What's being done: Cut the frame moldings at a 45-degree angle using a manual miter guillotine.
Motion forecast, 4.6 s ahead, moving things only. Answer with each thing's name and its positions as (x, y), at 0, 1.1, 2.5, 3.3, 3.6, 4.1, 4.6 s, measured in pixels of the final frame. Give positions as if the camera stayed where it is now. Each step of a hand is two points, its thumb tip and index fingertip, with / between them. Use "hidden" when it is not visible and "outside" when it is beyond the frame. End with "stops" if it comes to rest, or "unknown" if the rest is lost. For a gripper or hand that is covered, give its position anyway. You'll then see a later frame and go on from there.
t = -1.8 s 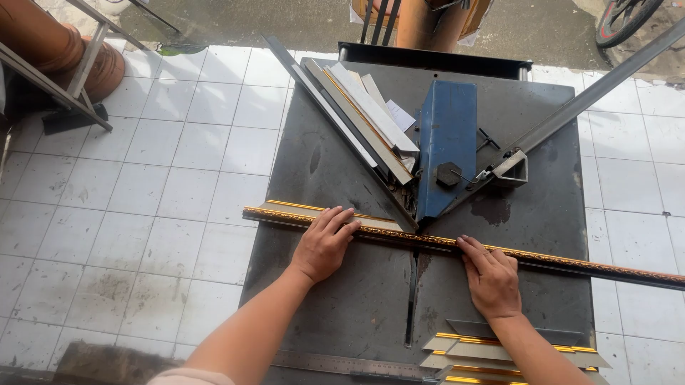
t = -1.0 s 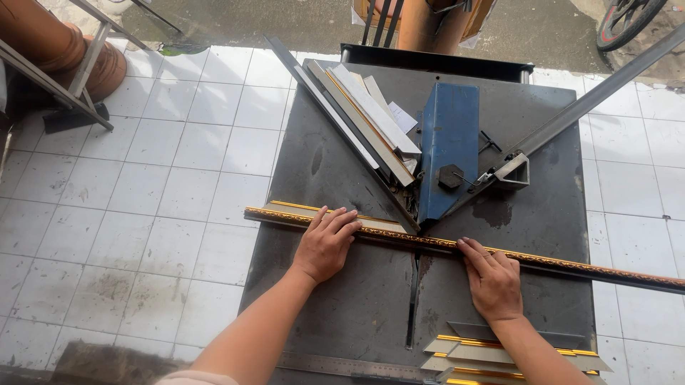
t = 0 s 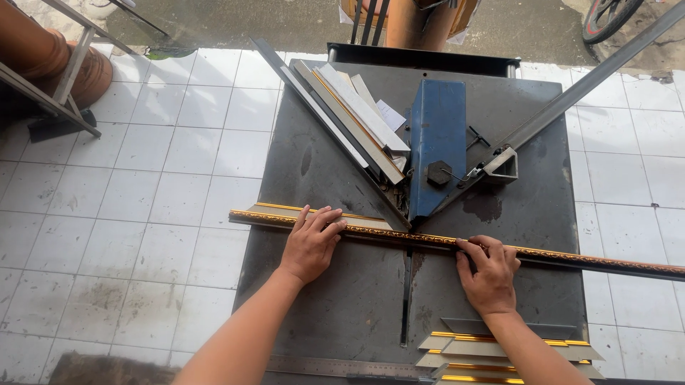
long black and gold ornate molding: (454, 244) (457, 241) (461, 241) (461, 241) (461, 241) (461, 234) (462, 220)
beige mitered molding with gold edge: (320, 218) (320, 215) (321, 215) (320, 214) (320, 214) (320, 208) (323, 196)
left hand: (337, 235)/(345, 228) (338, 233)/(348, 223) (339, 233)/(348, 223) (339, 233)/(347, 225) (339, 233)/(346, 223) (341, 227)/(347, 218) (343, 211)/(349, 204)
right hand: (459, 255)/(460, 242) (462, 250)/(464, 243) (463, 248)/(470, 238) (462, 249)/(469, 239) (463, 250)/(468, 241) (463, 244)/(469, 235) (463, 228)/(468, 220)

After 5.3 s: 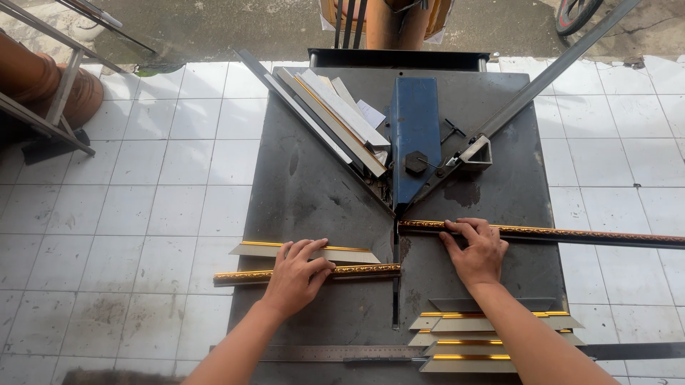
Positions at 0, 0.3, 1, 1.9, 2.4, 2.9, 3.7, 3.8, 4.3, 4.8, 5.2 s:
long black and gold ornate molding: (539, 234) (540, 237) (545, 241) (539, 246) (505, 242) (488, 239) (459, 235) (458, 235) (454, 232) stops
beige mitered molding with gold edge: (305, 252) (304, 256) (360, 330) stops
short black and gold ornate molding: (307, 275) (302, 284) (303, 289) (330, 250) (331, 248) (325, 243) (326, 241) (325, 241) (318, 237) (309, 231) (308, 231)
left hand: (328, 271)/(332, 269) (322, 256)/(333, 257) (325, 288)/(329, 280) (373, 252)/(376, 241) (373, 250)/(378, 232) (367, 244)/(371, 232) (366, 242)/(370, 229) (366, 243)/(369, 230) (358, 238)/(361, 226) (348, 234)/(350, 223) (348, 234)/(350, 222)
right hand: (442, 234)/(448, 225) (443, 233)/(449, 226) (446, 237)/(449, 228) (466, 237)/(469, 228) (454, 236)/(465, 232) (479, 235)/(486, 232) (427, 233)/(436, 230) (425, 233)/(436, 230) (458, 234)/(465, 225) (448, 227)/(456, 222) (447, 226)/(457, 222)

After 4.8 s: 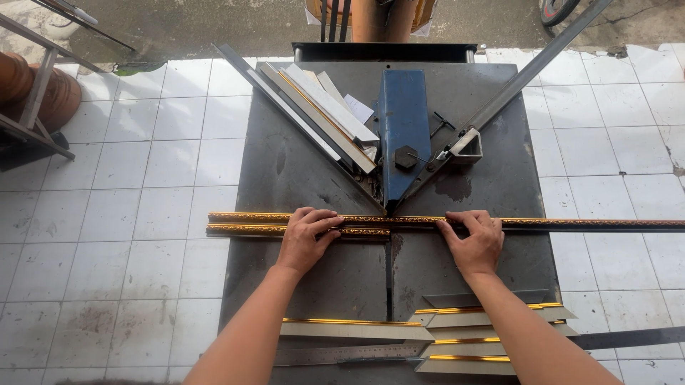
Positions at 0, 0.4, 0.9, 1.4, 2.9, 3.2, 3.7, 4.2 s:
long black and gold ornate molding: (444, 222) (446, 223) (446, 223) (445, 222) (445, 221) (536, 226) (505, 245) (504, 243)
short black and gold ornate molding: (299, 232) (298, 232) (298, 232) (298, 232) (296, 229) (296, 246) (297, 257) (297, 256)
left hand: (340, 233)/(341, 221) (340, 233)/(341, 221) (339, 233)/(341, 221) (339, 232)/(341, 221) (337, 230)/(340, 220) (338, 251)/(338, 240) (341, 260)/(342, 252) (341, 262)/(338, 252)
right hand: (440, 222)/(449, 216) (440, 222)/(450, 217) (440, 222)/(449, 217) (440, 222)/(448, 221) (438, 223)/(448, 222) (437, 223)/(448, 222) (395, 238)/(393, 233) (495, 241)/(496, 235)

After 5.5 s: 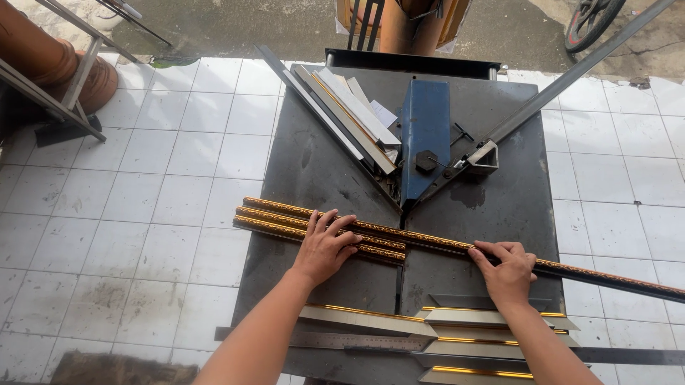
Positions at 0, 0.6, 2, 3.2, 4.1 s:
long black and gold ornate molding: (462, 248) (461, 245) (460, 225) (458, 224) (551, 208)
short black and gold ornate molding: (319, 241) (319, 240) (316, 227) (315, 228) (321, 201)
short black and gold ornate molding: (320, 230) (320, 229) (317, 216) (317, 218) (323, 192)
left hand: (357, 250)/(354, 242) (357, 249)/(353, 241) (354, 232)/(353, 226) (355, 233)/(354, 225) (360, 207)/(358, 199)
right hand: (473, 250)/(478, 245) (468, 246)/(474, 241) (464, 226)/(471, 221) (465, 227)/(474, 226) (466, 200)/(473, 198)

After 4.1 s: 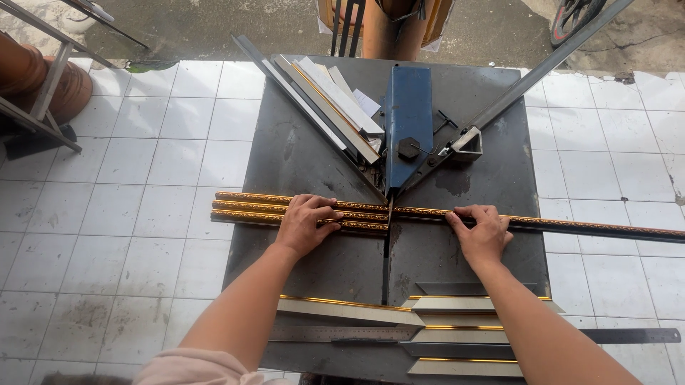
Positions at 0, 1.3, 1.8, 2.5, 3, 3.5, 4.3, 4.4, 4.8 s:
long black and gold ornate molding: (537, 225) (511, 266) (492, 265) (449, 257) (447, 255) (447, 256) (445, 245) (443, 244) (439, 244)
short black and gold ornate molding: (299, 222) (292, 278) (292, 275) (293, 272) (292, 273) (292, 273) (291, 263) stops
short black and gold ornate molding: (300, 213) (293, 268) (293, 263) (294, 261) (292, 263) (293, 262) (293, 252) stops
short black and gold ornate molding: (302, 203) (295, 257) (295, 254) (296, 251) (294, 252) (295, 252) (294, 241) stops
left hand: (340, 227)/(337, 218) (337, 279)/(337, 268) (338, 277)/(332, 267) (338, 277)/(331, 266) (337, 277)/(332, 266) (337, 277)/(331, 267) (333, 266)/(329, 256) stops
right hand: (451, 216)/(457, 213) (411, 251)/(425, 249) (478, 262)/(482, 254) (415, 257)/(413, 245) (430, 256)/(428, 249) (431, 255)/(429, 249) (431, 250)/(428, 237) stops

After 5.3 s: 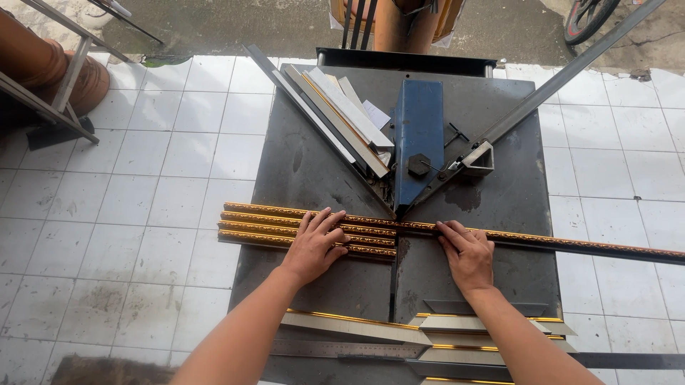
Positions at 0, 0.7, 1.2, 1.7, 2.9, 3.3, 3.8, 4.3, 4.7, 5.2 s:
long black and gold ornate molding: (454, 231) (454, 229) (549, 225) (578, 249) (574, 277) (506, 295) (461, 316) outside outside outside
short black and gold ornate molding: (306, 245) (306, 242) (310, 227) (305, 256) (304, 272) stops
short black and gold ornate molding: (307, 234) (308, 231) (312, 218) (305, 246) (305, 263) stops
short black and gold ornate molding: (308, 225) (309, 222) (313, 207) (305, 235) (307, 252) stops
short black and gold ornate molding: hidden hidden (314, 199) (308, 226) (308, 240) stops
left hand: (347, 252)/(342, 242) (347, 250)/(344, 241) (349, 235)/(345, 225) (347, 261)/(342, 251) (448, 268)/(451, 271) (231, 269)/(249, 284) (406, 342)/(402, 300) outside/(340, 370) outside/(330, 370) outside/(359, 359)
right hand: (442, 237)/(438, 224) (441, 236)/(437, 223) (442, 220)/(439, 208) (443, 241)/(442, 228) (506, 269)/(502, 251) (511, 295)/(509, 279) (435, 321)/(435, 302) outside/(445, 384) outside outside/(421, 378)

